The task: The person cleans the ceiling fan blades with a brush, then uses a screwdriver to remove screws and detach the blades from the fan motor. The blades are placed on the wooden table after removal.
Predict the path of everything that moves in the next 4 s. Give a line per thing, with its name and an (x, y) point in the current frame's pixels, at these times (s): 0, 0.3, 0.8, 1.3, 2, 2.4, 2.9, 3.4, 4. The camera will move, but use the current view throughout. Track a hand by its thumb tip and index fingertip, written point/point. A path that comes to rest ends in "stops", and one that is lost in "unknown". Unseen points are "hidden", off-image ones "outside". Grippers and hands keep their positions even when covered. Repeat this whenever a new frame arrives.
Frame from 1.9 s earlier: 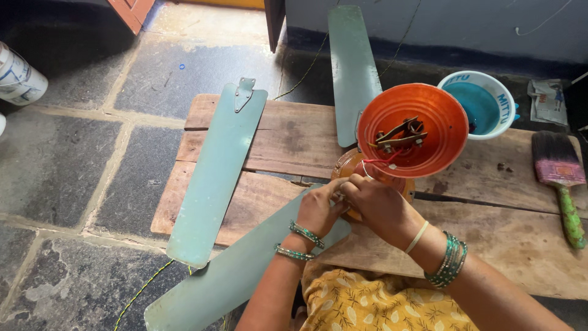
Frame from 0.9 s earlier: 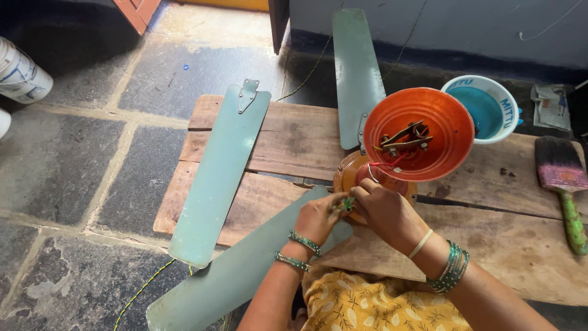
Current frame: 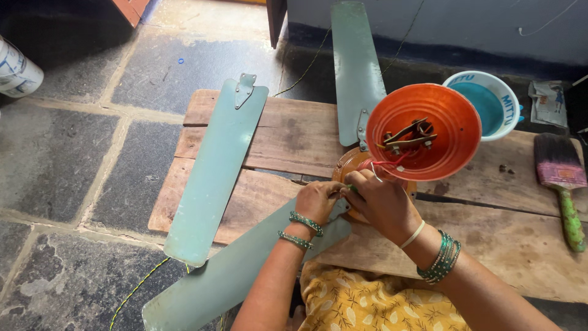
green and yellow screwdriver: (349, 189) (348, 190) (338, 196) (341, 196) hidden hidden hidden (346, 197) (352, 197)
left hand: (341, 194)/(343, 187) (342, 195)/(344, 189) (342, 198)/(341, 193) (343, 197)/(341, 193) (345, 193)/(342, 189) (345, 198)/(345, 193) (346, 197)/(344, 191) (346, 199)/(343, 192) (331, 202)/(333, 190)
right hand: (345, 191)/(353, 183) (347, 195)/(351, 189) (346, 205)/(339, 190) (349, 206)/(345, 187) (348, 215)/(342, 192) (351, 214)/(341, 192) (354, 212)/(349, 189) (354, 208)/(352, 190) (371, 208)/(368, 199)

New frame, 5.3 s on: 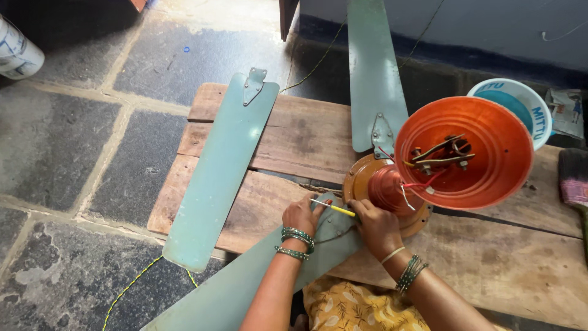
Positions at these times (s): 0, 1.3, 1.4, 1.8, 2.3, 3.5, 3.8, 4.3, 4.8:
green and yellow screwdriver: (344, 211) (444, 279) (477, 287) (569, 298) (469, 274) (505, 291) (540, 279) (561, 202) (574, 191)
grey-green fan blade: (252, 280) (340, 306) (354, 297) (361, 273) (237, 195) (260, 182) (289, 160) stops
orange fan motor with downrod and canopy: (388, 191) (388, 191) (388, 191) (388, 191) (388, 191) (388, 191) (388, 191) (397, 195) (403, 195)
grey-green fan blade: (376, 74) (376, 74) (376, 74) (376, 74) (376, 74) (376, 74) (376, 74) (392, 80) (398, 78)
small dark screws: hidden hidden hidden hidden hidden (464, 280) (513, 271) (529, 223) (541, 186)
left hand: (331, 202)/(315, 198) (294, 247)/(293, 240) (287, 273)/(290, 265) (256, 284)/(261, 281) (200, 218)/(202, 223) (236, 208)/(224, 199) (313, 214)/(304, 198) (378, 230)/(357, 199) (382, 230)/(361, 196)
right hand: (357, 219)/(349, 203) (399, 290)/(392, 271) (421, 295)/(415, 274) (486, 296)/(480, 269) (422, 279)/(414, 262) (471, 288)/(462, 278) (510, 276)/(509, 271) (540, 208)/(547, 208) (551, 195)/(559, 196)

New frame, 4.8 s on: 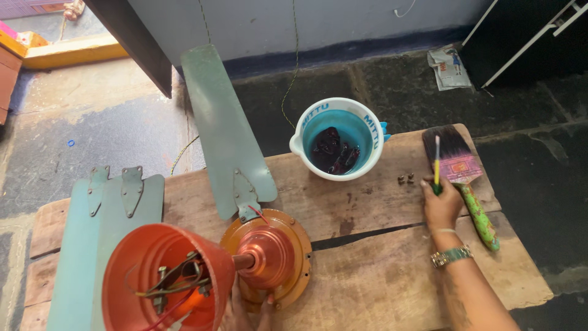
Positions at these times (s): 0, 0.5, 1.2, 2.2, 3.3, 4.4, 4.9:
green and yellow screwdriver: (436, 172) (441, 234) (434, 233) (431, 238) (303, 228) (377, 319) (390, 325)
orange fan motor with downrod and canopy: (266, 257) (266, 266) (258, 277) (220, 329) outside outside (271, 325)
grey-green fan blade: (227, 133) (228, 134) (225, 135) (210, 166) (271, 139) (444, 277) (459, 297)
left hand: (270, 295)/(231, 273) (281, 250)/(247, 237) (249, 236)/(252, 232) (221, 280)/(227, 296) outside (263, 285)/(271, 299) (295, 279)/(294, 281)
right hand: (421, 183)/(428, 181) (424, 239)/(426, 236) (421, 242)/(422, 241) (417, 249)/(421, 248) (281, 243)/(285, 223) (354, 326)/(359, 319) (368, 326)/(372, 324)

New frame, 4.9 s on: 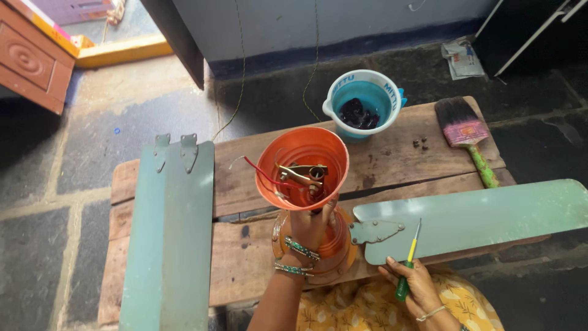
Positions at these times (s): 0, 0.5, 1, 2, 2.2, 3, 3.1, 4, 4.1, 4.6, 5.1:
green and yellow screwdriver: (411, 256) (409, 261) (411, 270) outside outside (443, 305) (437, 309) (451, 294) (454, 290) (465, 289) (468, 300)
grey-green fan blade: (469, 221) (477, 216) (481, 220) stops
left hand: (336, 196)/(334, 200) (331, 222)/(316, 210) (319, 270)/(310, 251) outside outside (345, 306)/(349, 294) (354, 308)/(360, 299) (269, 209)/(267, 195) (282, 185)/(282, 167) (292, 199)/(290, 174) (302, 192)/(304, 168)
right hand: (391, 257)/(395, 257) (400, 271)/(394, 263) (411, 286)/(403, 265) outside outside/(451, 328) (462, 306)/(446, 293) (460, 307)/(445, 294) (472, 290)/(459, 278) (472, 287)/(461, 275) (481, 287)/(473, 276) (486, 298)/(476, 288)

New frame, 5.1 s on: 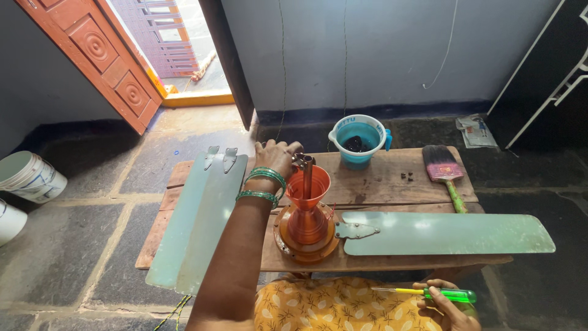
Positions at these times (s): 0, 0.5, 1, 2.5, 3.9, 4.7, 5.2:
green and yellow screwdriver: (423, 292) (424, 294) (406, 263) (351, 218) (342, 211) (344, 209) (347, 212)
left hand: (296, 167)/(300, 154) (290, 165)/(306, 151) (323, 246)/(326, 232) (328, 265)/(335, 242) (344, 211)/(333, 206) (346, 213)/(338, 207) (345, 212)/(343, 206)
right hand: (436, 290)/(431, 283) (438, 291)/(432, 284) (409, 266)/(406, 259) (342, 216)/(357, 217) (340, 219)/(338, 203) (342, 219)/(337, 186) (346, 220)/(338, 183)

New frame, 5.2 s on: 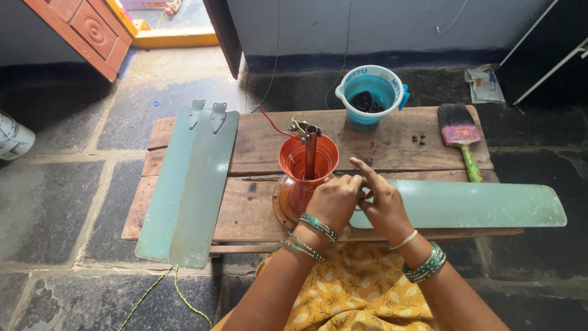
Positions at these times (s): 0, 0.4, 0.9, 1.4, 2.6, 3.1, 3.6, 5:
green and yellow screwdriver: (362, 193) (363, 192) (357, 195) (361, 195) (356, 197) (357, 203) (346, 201) (337, 213)
left hand: (358, 193)/(357, 186) (359, 193)/(360, 181) (356, 196)/(355, 185) (363, 199)/(353, 191) (359, 205)/(351, 195) (354, 209)/(354, 197) (345, 205)/(340, 196) (338, 216)/(337, 211)
right hand: (359, 202)/(352, 160) (359, 200)/(354, 159) (356, 199)/(356, 169) (357, 206)/(354, 187) (355, 210)/(352, 193) (352, 213)/(349, 195) (350, 208)/(346, 192) (359, 201)/(359, 198)

